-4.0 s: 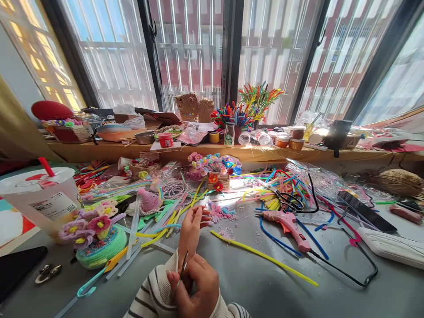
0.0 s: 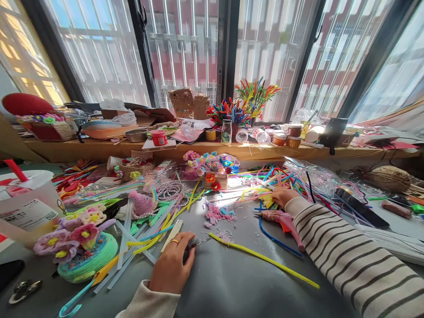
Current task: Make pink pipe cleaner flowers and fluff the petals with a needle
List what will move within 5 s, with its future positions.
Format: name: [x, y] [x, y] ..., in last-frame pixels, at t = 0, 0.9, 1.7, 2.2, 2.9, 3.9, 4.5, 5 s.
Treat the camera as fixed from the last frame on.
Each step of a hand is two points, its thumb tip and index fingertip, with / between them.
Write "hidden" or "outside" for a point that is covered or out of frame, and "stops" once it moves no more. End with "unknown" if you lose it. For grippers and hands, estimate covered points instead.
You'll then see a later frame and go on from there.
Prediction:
small scissors: [197, 244] [196, 244] [195, 244] [195, 243] [195, 244] [178, 250] stops
pink pipe cleaner: hidden hidden hidden hidden hidden [283, 144] [188, 187] [205, 195]
left hand: [191, 248]/[195, 236] [194, 248]/[198, 238] [193, 249]/[197, 239] [193, 248]/[197, 239] [193, 248]/[197, 239] [198, 247]/[199, 228] [200, 227]/[209, 231] [201, 226]/[208, 230]
right hand: [273, 198]/[272, 202] [278, 199]/[273, 201] [270, 196]/[269, 195] [269, 199]/[267, 198] [255, 197]/[255, 197] [283, 143]/[281, 147] [246, 181]/[245, 185] [252, 191]/[252, 188]

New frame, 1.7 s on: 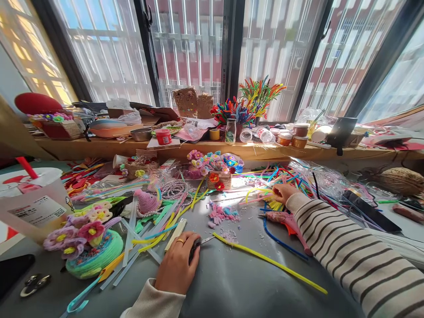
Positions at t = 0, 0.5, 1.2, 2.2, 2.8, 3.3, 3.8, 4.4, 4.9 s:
small scissors: [199, 243] [199, 243] [199, 243] [183, 249] stops
pink pipe cleaner: hidden hidden hidden [291, 144] [193, 186] [209, 194] [202, 188] [198, 189] [194, 189]
pink pipe cleaner: hidden hidden hidden hidden hidden hidden hidden [261, 168] [271, 246]
left hand: [198, 248]/[202, 238] [197, 247]/[201, 238] [197, 247]/[201, 238] [202, 247]/[203, 228] [205, 227]/[214, 231] [206, 226]/[212, 230] [204, 226]/[212, 229] [201, 225]/[210, 229] [198, 224]/[211, 220]
right hand: [275, 197]/[273, 196] [274, 200]/[272, 199] [260, 197]/[259, 197] [292, 143]/[289, 146] [250, 180]/[249, 185] [257, 191]/[257, 188] [256, 190]/[256, 187] [260, 159]/[260, 161] [301, 148]/[299, 157]

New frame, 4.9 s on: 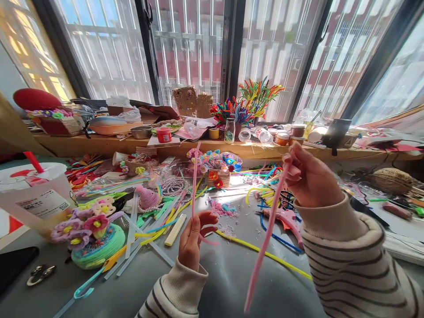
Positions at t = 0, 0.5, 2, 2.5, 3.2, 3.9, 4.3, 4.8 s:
pink pipe cleaner: [195, 185] [210, 186] [196, 191] stops
pink pipe cleaner: [267, 237] [224, 206] [225, 215] [213, 218] [213, 218] [210, 217] [211, 219] [214, 216]
left hand: [199, 218]/[210, 214] [215, 221]/[220, 212] [203, 208]/[204, 206] [200, 209]/[201, 206] [201, 208]/[202, 207] [200, 209]/[200, 205] [200, 207]/[199, 206] [201, 208]/[201, 212]
right hand: [296, 147]/[294, 155] [261, 193]/[263, 189] [230, 213]/[223, 208] [227, 223]/[219, 224] [223, 223]/[216, 231] [222, 225]/[213, 225] [222, 225]/[216, 228] [226, 215]/[224, 226]

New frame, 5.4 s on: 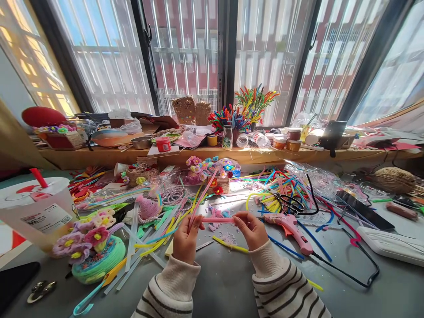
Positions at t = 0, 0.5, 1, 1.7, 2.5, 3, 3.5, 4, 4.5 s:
pink pipe cleaner: [201, 195] [204, 193] [196, 191] [209, 198] [241, 204] [238, 207] [222, 198] [198, 193] [198, 188]
pink pipe cleaner: [218, 220] [219, 225] [223, 216] [227, 220] [229, 223] [231, 223] [226, 221] [219, 216] [208, 219]
left hand: [199, 215]/[201, 224] [200, 218]/[200, 228] [197, 214]/[198, 226] [210, 224]/[207, 236] [212, 227]/[207, 237] [212, 229]/[206, 239] [206, 224]/[201, 235] [198, 218]/[198, 224] [193, 223]/[199, 214]
right hand: [234, 218]/[232, 218] [232, 220]/[230, 223] [228, 225]/[228, 209] [247, 210]/[246, 213] [256, 211]/[250, 210] [260, 208]/[251, 206] [254, 210]/[249, 209] [247, 211]/[242, 208] [237, 217]/[232, 214]

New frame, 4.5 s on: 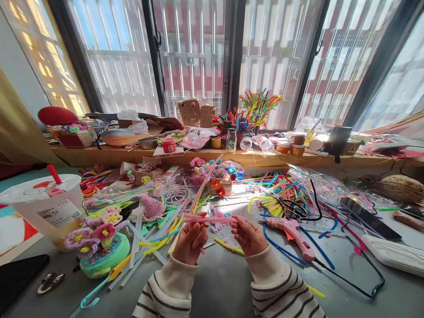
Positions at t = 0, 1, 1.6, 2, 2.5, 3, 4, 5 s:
pink pipe cleaner: [202, 188] [226, 229] [245, 222] [231, 224] [235, 219] [237, 231] [215, 234] [226, 225]
pink pipe cleaner: [211, 219] [198, 287] [200, 282] [207, 246] [203, 243] [197, 239] [196, 236] [193, 237]
left hand: [197, 223]/[203, 214] [229, 252]/[217, 270] [230, 247]/[221, 264] [209, 220]/[211, 226] [202, 215]/[205, 213] [197, 215]/[201, 216] [204, 220]/[205, 218] [201, 216]/[200, 221]
right hand: [240, 218]/[235, 215] [236, 223]/[229, 233] [250, 217]/[248, 220] [255, 214]/[256, 206] [249, 217]/[249, 211] [256, 214]/[250, 207] [218, 236]/[214, 247] [234, 228]/[228, 218]

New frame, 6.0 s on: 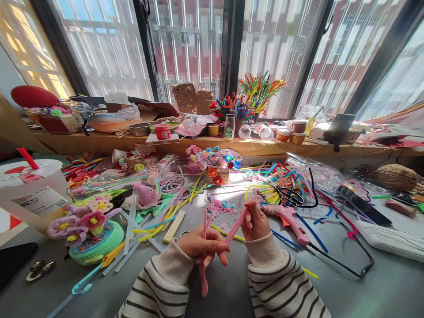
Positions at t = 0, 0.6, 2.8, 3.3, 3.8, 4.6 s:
pink pipe cleaner: [237, 224] [236, 228] [219, 244] [215, 242] [215, 239] [214, 232]
pink pipe cleaner: [203, 262] [200, 266] [204, 268] [199, 273] stops
left hand: [227, 244]/[228, 251] [225, 256]/[222, 261] [227, 233]/[230, 236] [227, 232]/[230, 237] [224, 228]/[227, 237] [220, 219]/[225, 229]

